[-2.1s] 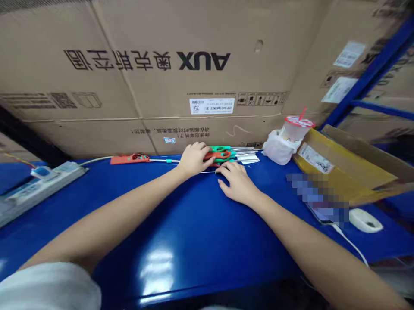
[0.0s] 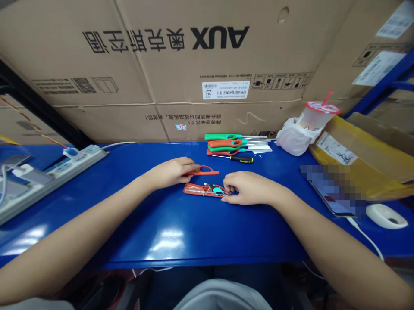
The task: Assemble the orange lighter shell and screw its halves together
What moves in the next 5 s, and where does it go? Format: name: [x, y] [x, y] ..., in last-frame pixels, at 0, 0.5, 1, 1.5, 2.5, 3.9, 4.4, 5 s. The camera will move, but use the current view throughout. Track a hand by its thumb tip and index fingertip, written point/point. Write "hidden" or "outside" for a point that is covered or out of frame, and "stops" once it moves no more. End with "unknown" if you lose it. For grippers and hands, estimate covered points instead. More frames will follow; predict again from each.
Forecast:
orange lighter shell half (slotted): [201, 171] [214, 173] [212, 184] [209, 185] [208, 185] [210, 197] [209, 203] [215, 210]
orange lighter shell half: [206, 190] [209, 190] [213, 174] [209, 175] stops
metal lighter nozzle with wired clear fuel tank: [228, 193] [235, 190] [234, 180] [228, 180] [229, 181] [227, 183] [223, 186] [224, 187]
green plastic trigger: [218, 189] [222, 191] [233, 213] [233, 213] [233, 213] [233, 213] [231, 213] [227, 192]
left hand: [193, 177]/[202, 170] [207, 172]/[218, 164] [201, 189]/[208, 178] [197, 191]/[203, 181] [197, 192]/[204, 180] [196, 198]/[208, 192] [202, 210]/[207, 200] [207, 212]/[211, 200]
right hand: [223, 201]/[231, 195] [240, 196]/[239, 195] [238, 190]/[239, 193] [233, 192]/[225, 189] [235, 192]/[230, 189] [237, 189]/[237, 189] [236, 209]/[243, 207] [242, 192]/[245, 195]

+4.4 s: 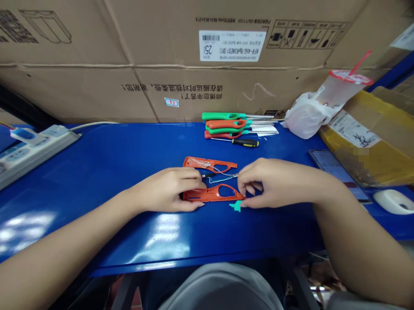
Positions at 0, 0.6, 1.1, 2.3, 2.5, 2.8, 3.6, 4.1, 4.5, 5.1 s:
orange lighter shell half (slotted): [211, 195] [219, 202] stops
metal lighter nozzle with wired clear fuel tank: [230, 177] [230, 177] [233, 178] [227, 174] [224, 174] [221, 173] [227, 174] [228, 180] stops
green plastic trigger: [237, 206] [233, 182] [235, 185] [235, 185] [235, 185] [235, 185] [235, 185] [235, 185] [235, 185] [238, 191]
left hand: [203, 203]/[209, 192] [209, 206]/[213, 192] [192, 165]/[196, 158] [201, 181]/[204, 170] [201, 175]/[202, 173] [202, 179]/[205, 175] [199, 184]/[200, 181] [204, 183]/[209, 173] [199, 189]/[205, 176] [201, 177]/[204, 172]
right hand: [244, 202]/[252, 199] [249, 181]/[253, 184] [238, 182]/[236, 176] [237, 169]/[236, 171] [230, 170]/[230, 171] [229, 169]/[227, 173] [248, 174]/[247, 174] [244, 177]/[244, 182] [244, 182]/[243, 185] [239, 189]/[242, 189]

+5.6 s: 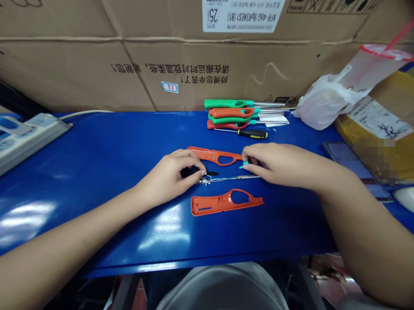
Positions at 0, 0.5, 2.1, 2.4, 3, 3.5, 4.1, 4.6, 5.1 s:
orange lighter shell half (slotted): [224, 203] [224, 203] [215, 181] stops
metal lighter nozzle with wired clear fuel tank: [232, 178] [229, 173] [243, 180] [243, 179] [238, 180] stops
green plastic trigger: [245, 164] hidden [245, 162] [245, 162] [245, 162] [245, 162] [245, 162] [250, 165] [243, 173]
left hand: [204, 171]/[206, 173] [203, 182]/[200, 180] [203, 188]/[206, 175] [204, 188]/[208, 178] [205, 185]/[208, 181] [205, 185]/[207, 179] [204, 186]/[207, 179] [210, 180]/[216, 168] [211, 178]/[216, 176]
right hand: [246, 164]/[252, 168] [239, 173]/[239, 174] [261, 179]/[263, 183] [259, 177]/[257, 182] [254, 174]/[256, 186] [264, 181]/[257, 192] [249, 176]/[253, 181] [249, 164]/[252, 166] [249, 170]/[244, 163]

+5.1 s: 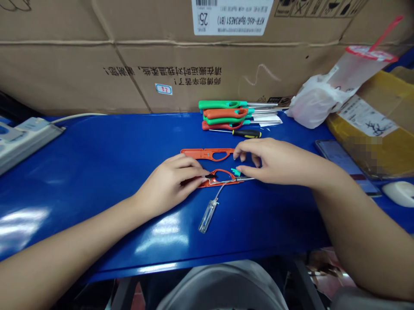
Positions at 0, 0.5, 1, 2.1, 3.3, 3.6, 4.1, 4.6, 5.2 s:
green plastic trigger: [236, 172] [237, 161] [232, 157] [226, 158] [220, 153] [218, 165] [217, 177] stops
left hand: [205, 179]/[211, 176] [204, 178]/[211, 176] [204, 179]/[210, 177] [205, 180]/[213, 176] [207, 179]/[211, 175] [204, 179]/[212, 175] [205, 180]/[212, 176] [205, 178]/[214, 176] [205, 181]/[218, 179]
right hand: [243, 169]/[238, 163] [243, 161]/[238, 164] [233, 157]/[231, 158] [221, 165]/[215, 160] [219, 155]/[219, 153] [216, 166]/[219, 163] [217, 178]/[217, 175] [215, 177]/[214, 173] [216, 177]/[217, 173]

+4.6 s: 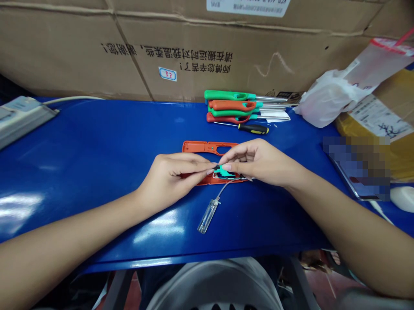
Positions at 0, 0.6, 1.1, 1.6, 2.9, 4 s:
green plastic trigger: [224, 171] [225, 171] [228, 171] [230, 171] stops
left hand: [210, 173]/[220, 171] [209, 175]/[224, 174] [218, 181]/[224, 173] [215, 176]/[226, 173] [215, 177]/[218, 174] [215, 183]/[221, 175]
right hand: [221, 171]/[219, 167] [221, 172]/[222, 168] [224, 171]/[224, 168] [227, 170]/[226, 167] [220, 172]/[218, 170] [218, 172]/[232, 168]

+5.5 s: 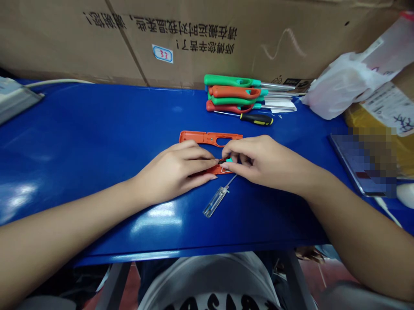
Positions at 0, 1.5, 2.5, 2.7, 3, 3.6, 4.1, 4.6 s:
right hand: [226, 165]/[225, 165] [242, 168]/[244, 173] [237, 165]/[242, 174] [238, 165]/[242, 174] [240, 163]/[241, 171] [242, 166]/[246, 173] [240, 164]/[243, 172] [237, 165]/[241, 173]

